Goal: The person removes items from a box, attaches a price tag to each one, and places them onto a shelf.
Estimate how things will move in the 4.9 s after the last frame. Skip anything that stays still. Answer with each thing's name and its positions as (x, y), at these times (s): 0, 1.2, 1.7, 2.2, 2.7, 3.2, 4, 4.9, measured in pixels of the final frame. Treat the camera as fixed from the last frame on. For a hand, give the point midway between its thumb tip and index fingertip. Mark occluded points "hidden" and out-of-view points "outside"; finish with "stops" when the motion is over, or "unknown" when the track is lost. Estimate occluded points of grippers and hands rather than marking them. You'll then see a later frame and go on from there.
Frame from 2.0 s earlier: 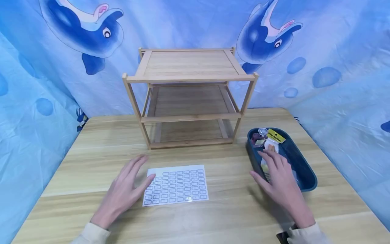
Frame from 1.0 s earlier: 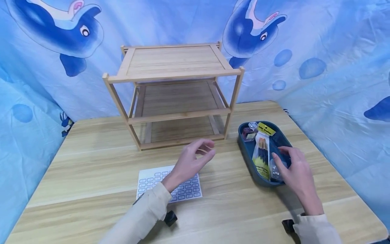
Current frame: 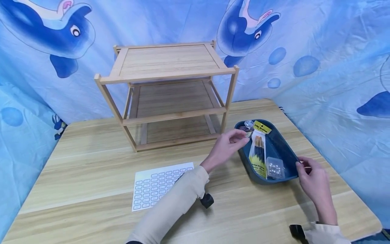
yellow pack of paintbrushes: (258, 150) (261, 150) (262, 150) (262, 150) (261, 150) (261, 148) (262, 138) (252, 137)
left hand: (245, 138) (256, 142) (256, 148) (253, 154) (253, 155) (257, 148) (257, 137) (242, 135)

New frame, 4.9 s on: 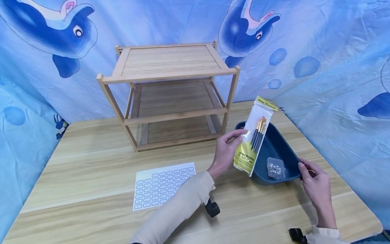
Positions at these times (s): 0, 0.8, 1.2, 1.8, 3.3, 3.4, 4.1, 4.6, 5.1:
yellow pack of paintbrushes: (254, 136) (235, 141) (231, 143) (218, 143) (214, 164) stops
left hand: (243, 135) (222, 142) (217, 145) (205, 146) (172, 157) (169, 158) (153, 161) (145, 163) (145, 168)
right hand: (299, 162) (303, 162) (304, 156) (247, 156) (216, 172) (216, 173) (218, 172) (218, 170) (200, 173)

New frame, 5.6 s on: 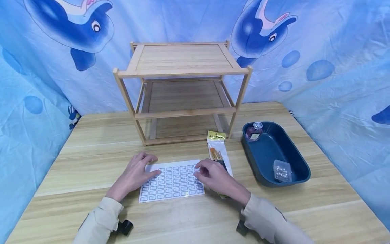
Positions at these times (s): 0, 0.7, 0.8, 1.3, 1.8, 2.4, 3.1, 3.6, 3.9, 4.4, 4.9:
right hand: (191, 174) (172, 174) (170, 175) (170, 177) (170, 177) (167, 174) (159, 170) stops

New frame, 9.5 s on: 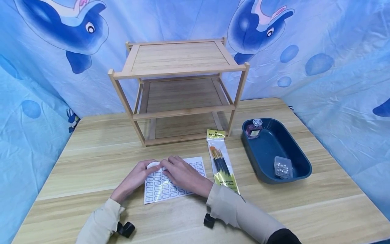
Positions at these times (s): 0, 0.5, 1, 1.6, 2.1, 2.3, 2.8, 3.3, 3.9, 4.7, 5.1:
small white price sticker: hidden hidden hidden hidden hidden hidden hidden (175, 162) (177, 160) (181, 157) (184, 157)
left hand: (157, 169) (158, 169) (158, 168) (157, 169) (158, 168) (157, 168) (159, 167) (155, 167) (171, 163) (173, 160) (176, 160)
right hand: (157, 171) (158, 172) (160, 171) (161, 171) (162, 169) (163, 168) (165, 163) (169, 161) (174, 161) (181, 158) (184, 158)

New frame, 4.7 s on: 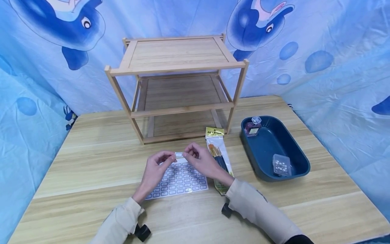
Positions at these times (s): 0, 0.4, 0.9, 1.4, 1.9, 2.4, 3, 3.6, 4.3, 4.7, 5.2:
small white price sticker: (179, 155) (182, 155) (190, 154) (199, 153) (206, 152) (212, 154) (217, 156) stops
left hand: (171, 158) (174, 158) (182, 155) (192, 154) (200, 155) (206, 157) (210, 159) (212, 160) stops
right hand: (180, 156) (182, 157) (190, 155) (200, 154) (208, 154) (213, 155) (218, 157) (220, 159) stops

